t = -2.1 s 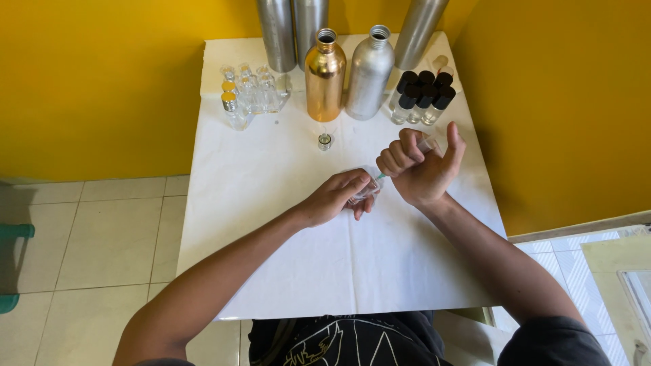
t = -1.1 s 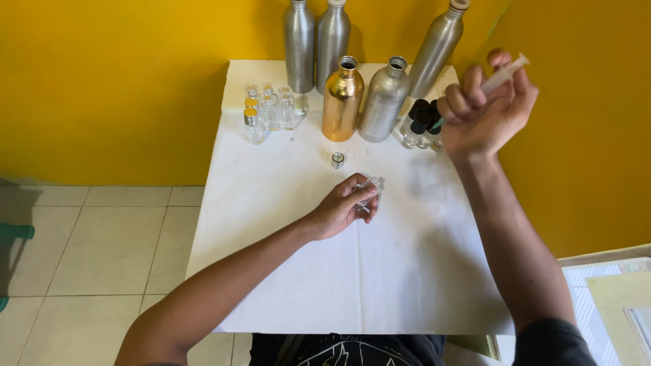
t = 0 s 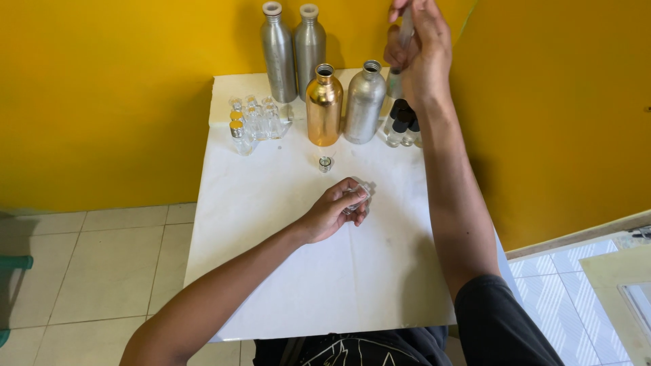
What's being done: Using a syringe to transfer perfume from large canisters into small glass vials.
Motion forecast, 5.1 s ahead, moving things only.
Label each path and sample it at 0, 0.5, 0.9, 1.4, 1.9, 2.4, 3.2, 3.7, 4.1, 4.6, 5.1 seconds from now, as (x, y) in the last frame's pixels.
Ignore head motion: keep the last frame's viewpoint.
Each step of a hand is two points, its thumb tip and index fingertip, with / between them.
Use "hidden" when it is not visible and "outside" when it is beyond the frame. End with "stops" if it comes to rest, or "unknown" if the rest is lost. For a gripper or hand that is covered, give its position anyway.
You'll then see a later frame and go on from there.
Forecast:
clear plastic syringe with green needle hub: (406, 30) (390, 36) (380, 40) (379, 41) (373, 42) (376, 45) (371, 45) (375, 42) (377, 38) (381, 43) (382, 42)
small clear glass vial: (355, 198) (355, 197) (359, 196) (358, 197) (351, 190) (330, 174) (332, 180) (329, 182) (331, 185) (334, 184) (336, 185)
left hand: (362, 196)/(361, 197) (362, 195)/(360, 196) (359, 190)/(369, 197) (360, 193)/(370, 197) (349, 178)/(364, 187) (321, 163)/(341, 165) (329, 164)/(341, 189) (324, 164)/(335, 185) (334, 169)/(338, 188) (330, 168)/(344, 186) (347, 190)/(353, 188)

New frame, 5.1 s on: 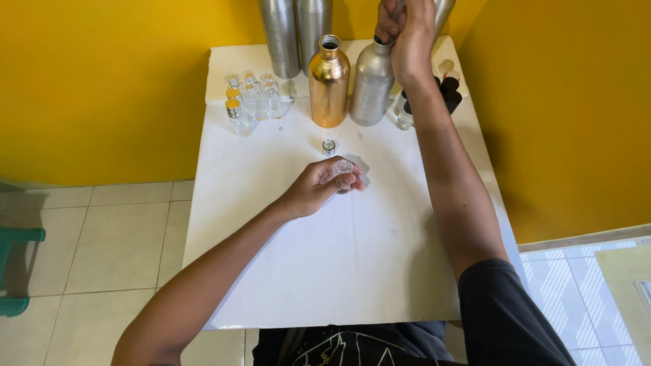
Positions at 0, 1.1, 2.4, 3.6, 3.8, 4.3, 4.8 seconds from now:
small clear glass vial: (342, 175) (342, 183) (339, 188) stops
left hand: (353, 181)/(359, 178) (349, 199)/(349, 164) (345, 206)/(347, 182) (345, 204)/(341, 177) (344, 204)/(341, 178) (343, 207)/(341, 174) (344, 204)/(337, 182)

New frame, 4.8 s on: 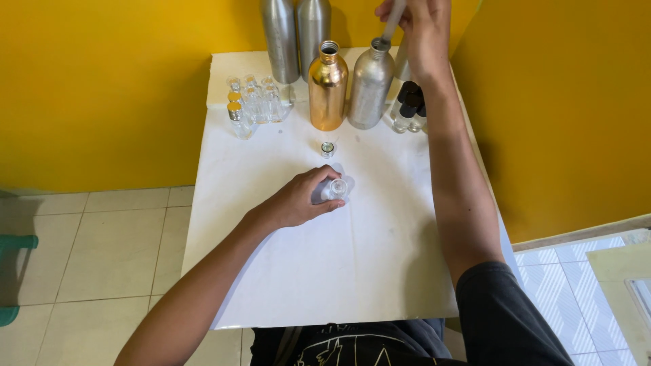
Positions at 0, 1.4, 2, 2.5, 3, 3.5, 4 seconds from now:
clear plastic syringe with green needle hub: (395, 16) (418, 138) (417, 146) (419, 186) (430, 187) stops
small clear glass vial: (335, 189) (344, 194) (352, 200) (365, 219) stops
left hand: (341, 205)/(334, 184) (341, 183)/(362, 186) (352, 184)/(362, 200) (358, 188)/(376, 213) (353, 187)/(378, 208) (354, 185)/(379, 214) (365, 196)/(378, 222)
right hand: outside (485, 104)/(439, 137) (471, 113)/(430, 155) (469, 153)/(430, 198) (470, 162)/(443, 192) (467, 159)/(444, 186) (465, 158)/(447, 185)

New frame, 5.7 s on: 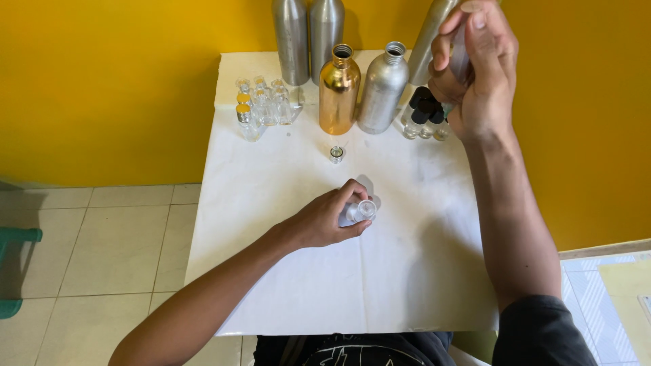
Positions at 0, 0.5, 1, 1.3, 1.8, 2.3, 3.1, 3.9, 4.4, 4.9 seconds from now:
clear plastic syringe with green needle hub: (460, 56) (434, 40) (414, 29) (405, 23) (402, 25) (405, 20) (401, 21) (410, 20) (404, 22) (402, 23)

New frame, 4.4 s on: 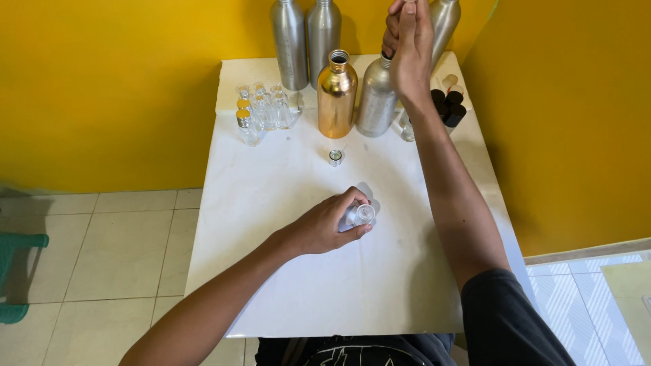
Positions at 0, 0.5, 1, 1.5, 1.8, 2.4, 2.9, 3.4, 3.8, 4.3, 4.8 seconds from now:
clear plastic syringe with green needle hub: (399, 28) (396, 29) (408, 27) (417, 23) (421, 23) (433, 21) (500, 7) (431, 174) (428, 178) stops
right hand: (413, 6)/(391, 15) (412, 1)/(393, 11) outside (451, 1)/outside (448, 3)/outside (461, 3)/outside outside (493, 137)/(453, 177) (497, 144)/(449, 182) (493, 143)/(449, 184) (485, 146)/(444, 185)

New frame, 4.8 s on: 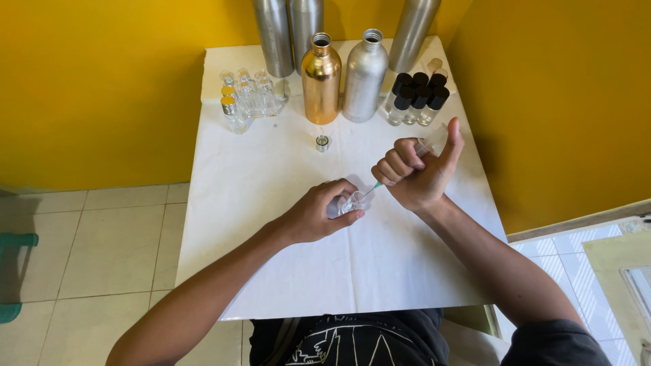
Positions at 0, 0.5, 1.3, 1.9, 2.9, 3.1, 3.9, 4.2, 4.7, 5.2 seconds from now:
clear plastic syringe with green needle hub: (409, 160) (401, 167) (418, 163) (417, 165) (416, 164) (414, 164) (403, 154) (416, 140) (433, 134) (490, 51)
small clear glass vial: (350, 204) (352, 202) (350, 210) (349, 211) (351, 205) (350, 203) (349, 203) (349, 202) (342, 194) (338, 192)
left hand: (359, 215)/(357, 199) (350, 186)/(361, 207) (348, 183)/(369, 216) (349, 185)/(368, 215) (352, 187)/(360, 207) (360, 203)/(362, 205) (357, 196)/(364, 207) (355, 195)/(361, 199) (342, 179)/(358, 190) (340, 179)/(354, 192)
right hand: (463, 124)/(425, 166) (451, 130)/(419, 172) (460, 133)/(437, 168) (455, 137)/(437, 171) (447, 140)/(432, 171) (449, 139)/(431, 172) (427, 133)/(416, 156) (444, 122)/(425, 129) (460, 115)/(445, 105) (529, 31)/(507, 20)

